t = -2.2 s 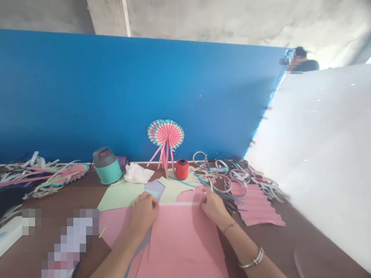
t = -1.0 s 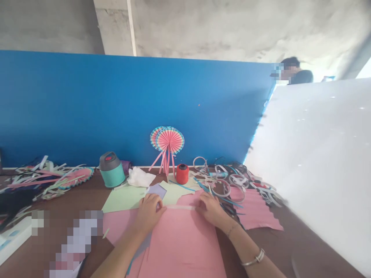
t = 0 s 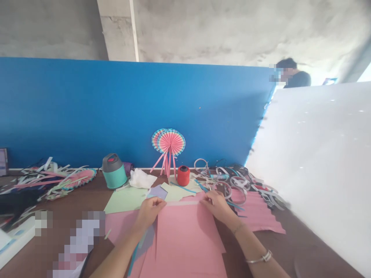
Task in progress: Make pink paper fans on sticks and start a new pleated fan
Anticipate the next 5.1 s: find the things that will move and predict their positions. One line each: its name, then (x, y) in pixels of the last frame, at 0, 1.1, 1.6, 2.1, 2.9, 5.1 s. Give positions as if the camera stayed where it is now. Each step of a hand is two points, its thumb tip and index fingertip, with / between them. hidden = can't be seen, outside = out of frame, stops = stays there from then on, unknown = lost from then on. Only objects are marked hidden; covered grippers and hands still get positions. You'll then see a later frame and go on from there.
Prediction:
pink paper sheet: (188, 230) (190, 224) (192, 226) (193, 227) (197, 228) (189, 245)
white tape backing strip: (183, 203) (184, 198) (186, 201) (190, 201) (193, 202) hidden
left hand: (166, 202)/(166, 208) (164, 200)/(165, 209) (169, 203)/(169, 210) (171, 205)/(168, 211) (170, 207)/(172, 209) (159, 217)/(159, 218)
right hand: (202, 200)/(205, 205) (207, 193)/(210, 201) (206, 191)/(204, 193) (178, 203)/(174, 201) (176, 205)/(172, 209) unknown

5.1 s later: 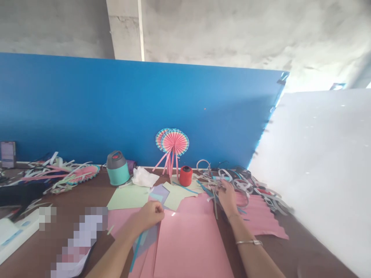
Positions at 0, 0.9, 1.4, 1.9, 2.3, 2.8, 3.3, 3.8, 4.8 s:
long blue paper strip: (189, 190) (189, 190) (189, 191) (186, 191) (185, 189) (188, 191) (179, 197) (176, 204) (180, 212)
left hand: (161, 215)/(161, 217) (161, 211)/(165, 210) (161, 205)/(162, 208) (161, 204)/(163, 208) (161, 205)/(163, 207) (161, 205)/(164, 207) (158, 203)/(163, 187) (161, 202)/(166, 196) (162, 209)/(162, 213)

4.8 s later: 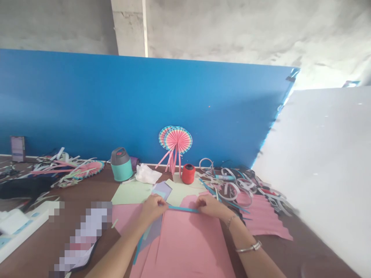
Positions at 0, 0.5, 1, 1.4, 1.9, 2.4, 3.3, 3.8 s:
pink paper sheet: (192, 242) (192, 242) (192, 242) (192, 242) (192, 242) (192, 242) (185, 241) (187, 242)
long blue paper strip: (183, 209) (183, 209) (183, 209) (183, 209) (182, 209) (182, 209) (181, 209) (172, 209)
left hand: (165, 205)/(164, 210) (163, 206)/(163, 211) (162, 206)/(164, 211) (161, 208)/(164, 212) (161, 208)/(164, 211) (159, 208)/(163, 209) (173, 208)/(180, 207) (182, 226)/(188, 211)
right hand: (203, 210)/(196, 210) (203, 210)/(197, 210) (202, 210)/(197, 210) (201, 210)/(197, 210) (201, 210)/(197, 210) (201, 210)/(196, 210) (204, 205)/(201, 206) (193, 213)/(190, 216)

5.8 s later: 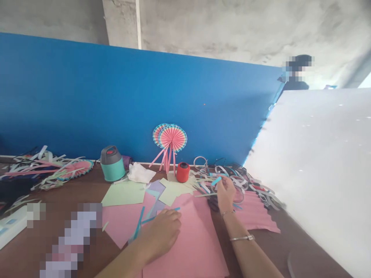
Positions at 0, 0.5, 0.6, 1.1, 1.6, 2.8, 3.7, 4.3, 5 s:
short blue paper strip: (216, 181) (199, 190) (195, 192) (185, 207) stops
left hand: (179, 229)/(182, 231) (178, 235)/(184, 234) (178, 234)/(183, 236) (177, 231)/(181, 239) (175, 228)/(178, 232) stops
right hand: (219, 179)/(216, 176) (198, 191)/(198, 198) (196, 193)/(197, 202) (191, 205)/(192, 212) (190, 206)/(191, 214) (192, 208)/(193, 214) (189, 206)/(192, 214) stops

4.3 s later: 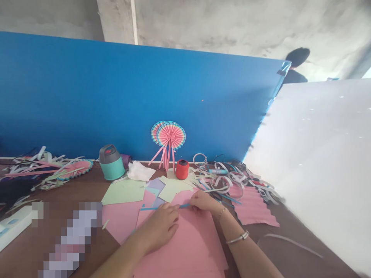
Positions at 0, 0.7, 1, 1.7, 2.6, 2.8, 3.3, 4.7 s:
left hand: (175, 225)/(178, 227) (175, 224)/(177, 228) (175, 224)/(177, 228) (175, 224)/(177, 227) (175, 224)/(182, 213) (174, 224)/(182, 212) (174, 223)/(182, 212) (175, 219)/(180, 218)
right hand: (187, 203)/(192, 210) (188, 203)/(192, 211) (187, 203)/(192, 211) (187, 203)/(192, 211) (192, 206)/(197, 211) (193, 206)/(197, 211) (197, 207)/(199, 211) (191, 198)/(194, 200)

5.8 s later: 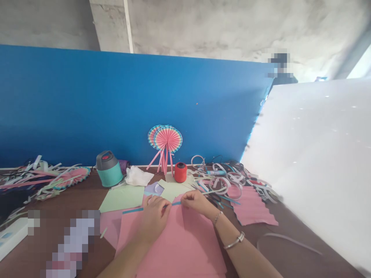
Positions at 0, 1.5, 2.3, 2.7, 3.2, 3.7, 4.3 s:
pink paper sheet: (162, 243) (164, 240) (164, 245) (165, 245) (167, 244) (167, 243) (175, 244)
long blue paper strip: (140, 209) (144, 211) (149, 212) (153, 211) (160, 208) (163, 209) (170, 211)
short blue paper strip: (176, 204) (177, 202) (181, 213) (183, 213) (188, 213) (189, 213) (191, 214)
pale green paper strip: hidden hidden (200, 194) (200, 194) (200, 194) (198, 194) (174, 199)
left hand: (168, 204)/(170, 211) (169, 203)/(173, 204) (174, 213)/(173, 223) (172, 219)/(175, 221) (182, 232)/(182, 233) (188, 239)/(190, 223) (168, 201)/(168, 200)
right hand: (184, 204)/(183, 207) (200, 186)/(194, 179) (208, 183)/(204, 176) (212, 192)/(203, 189) (207, 186)/(200, 182) (205, 195)/(202, 196) (181, 203)/(179, 204)

